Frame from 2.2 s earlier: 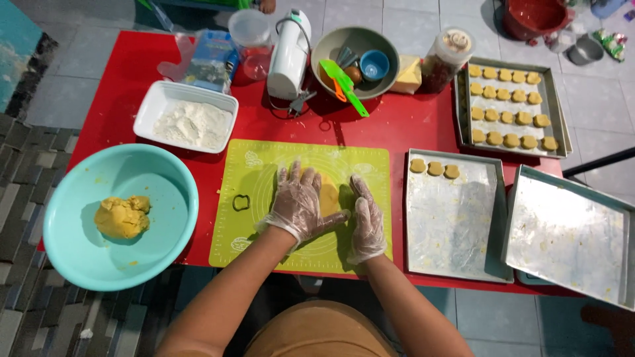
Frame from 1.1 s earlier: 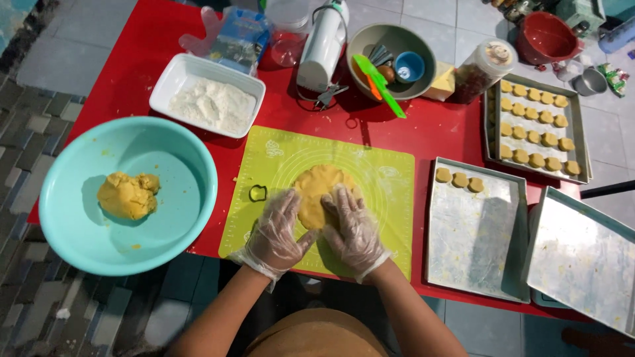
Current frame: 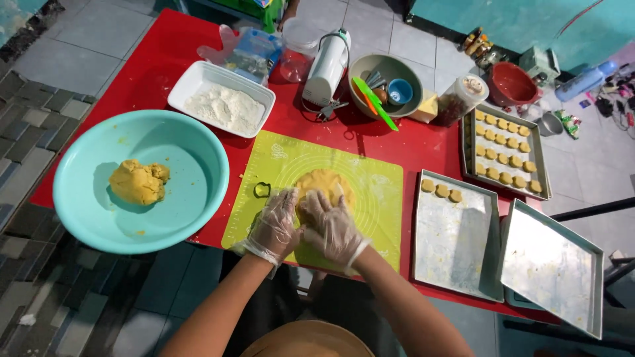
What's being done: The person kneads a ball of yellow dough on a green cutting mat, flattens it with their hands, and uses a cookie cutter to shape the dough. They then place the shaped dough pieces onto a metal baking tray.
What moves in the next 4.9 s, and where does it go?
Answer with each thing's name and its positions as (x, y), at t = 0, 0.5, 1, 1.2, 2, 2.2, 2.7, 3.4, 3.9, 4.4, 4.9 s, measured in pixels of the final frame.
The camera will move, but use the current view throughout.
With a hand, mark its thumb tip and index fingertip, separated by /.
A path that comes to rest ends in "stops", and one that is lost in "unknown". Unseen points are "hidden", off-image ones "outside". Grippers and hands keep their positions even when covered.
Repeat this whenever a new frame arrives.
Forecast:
left hand: (306, 228)/(298, 191) (303, 227)/(293, 188) (307, 227)/(294, 181) (318, 237)/(305, 190) (322, 244)/(315, 199) (324, 245)/(317, 202) (326, 234)/(317, 200) (332, 228)/(336, 208) (358, 210)/(351, 183) (355, 197)/(353, 173) (357, 207)/(348, 175)
right hand: (303, 235)/(309, 193) (300, 217)/(307, 177) (307, 243)/(297, 201) (322, 238)/(321, 196) (347, 233)/(342, 203) (339, 241)/(336, 207) (357, 231)/(361, 204) (378, 224)/(397, 199) (361, 234)/(378, 203) stops

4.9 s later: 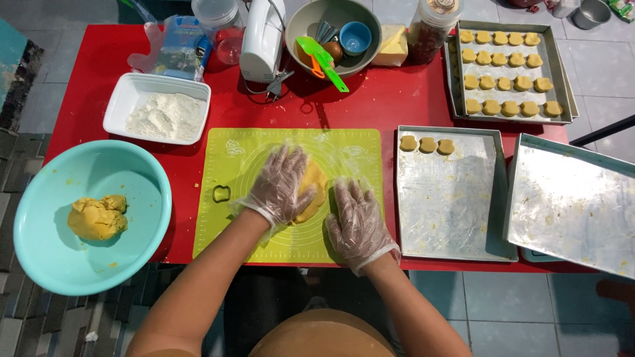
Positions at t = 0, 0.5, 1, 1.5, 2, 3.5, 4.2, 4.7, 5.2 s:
left hand: (318, 190)/(305, 156) (312, 182)/(293, 149) (310, 183)/(287, 152) (313, 185)/(296, 151) (293, 182)/(279, 157) (293, 181)/(281, 157) (290, 176)/(279, 158) stops
right hand: (331, 217)/(337, 183) (330, 218)/(336, 183) (327, 217)/(334, 181) (327, 219)/(333, 182) (311, 187)/(313, 145) (310, 181)/(311, 150) (315, 215)/(316, 184) (317, 226)/(314, 205) (317, 241)/(303, 203)

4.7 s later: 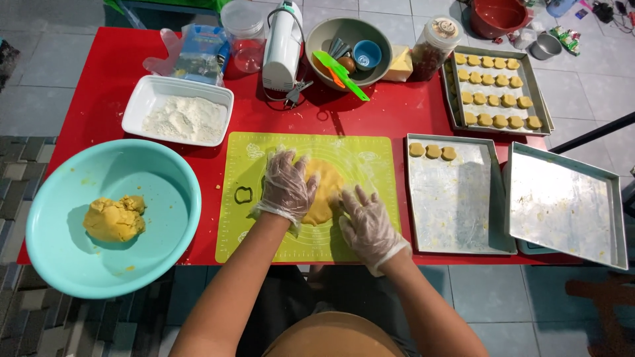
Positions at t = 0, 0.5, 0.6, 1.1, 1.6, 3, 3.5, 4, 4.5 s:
left hand: (314, 178)/(303, 160) (313, 177)/(304, 159) (313, 178)/(304, 160) (313, 178)/(304, 159) (313, 176)/(305, 160) (278, 150)/(288, 147) (270, 155)/(282, 147) (258, 151)/(279, 147) (247, 151)/(272, 146)
right hand: (342, 224)/(337, 204) (340, 239)/(326, 202) (339, 230)/(327, 195) (343, 229)/(328, 196) (340, 236)/(327, 196) (319, 246)/(305, 211) (312, 248)/(299, 210) (297, 243)/(289, 208) (288, 233)/(285, 196)

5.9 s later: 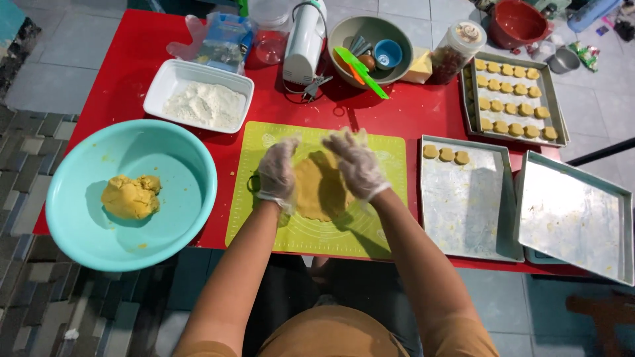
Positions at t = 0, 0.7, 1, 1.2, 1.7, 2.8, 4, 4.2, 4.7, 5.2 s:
flattened yellow dough disc: (320, 185) (322, 190) (320, 189) (319, 190) (318, 191) (318, 184) (335, 187) (331, 185) (324, 181) (323, 184)
left hand: (293, 148)/(299, 143) (345, 145)/(351, 134) (349, 153)/(359, 131) (351, 157)/(360, 137) (331, 138)/(347, 116) (364, 163)/(374, 141) (336, 187)/(330, 173) (339, 215)/(330, 188) (332, 215)/(319, 193) (330, 220)/(320, 200)
right hand: (333, 167)/(325, 142) (381, 199)/(388, 170) (382, 202)/(388, 172) (381, 203)/(388, 173) (382, 204)/(388, 173) (380, 200)/(389, 173) (373, 202)/(379, 177) (358, 213)/(366, 179) (342, 215)/(351, 182) (343, 206)/(345, 196)

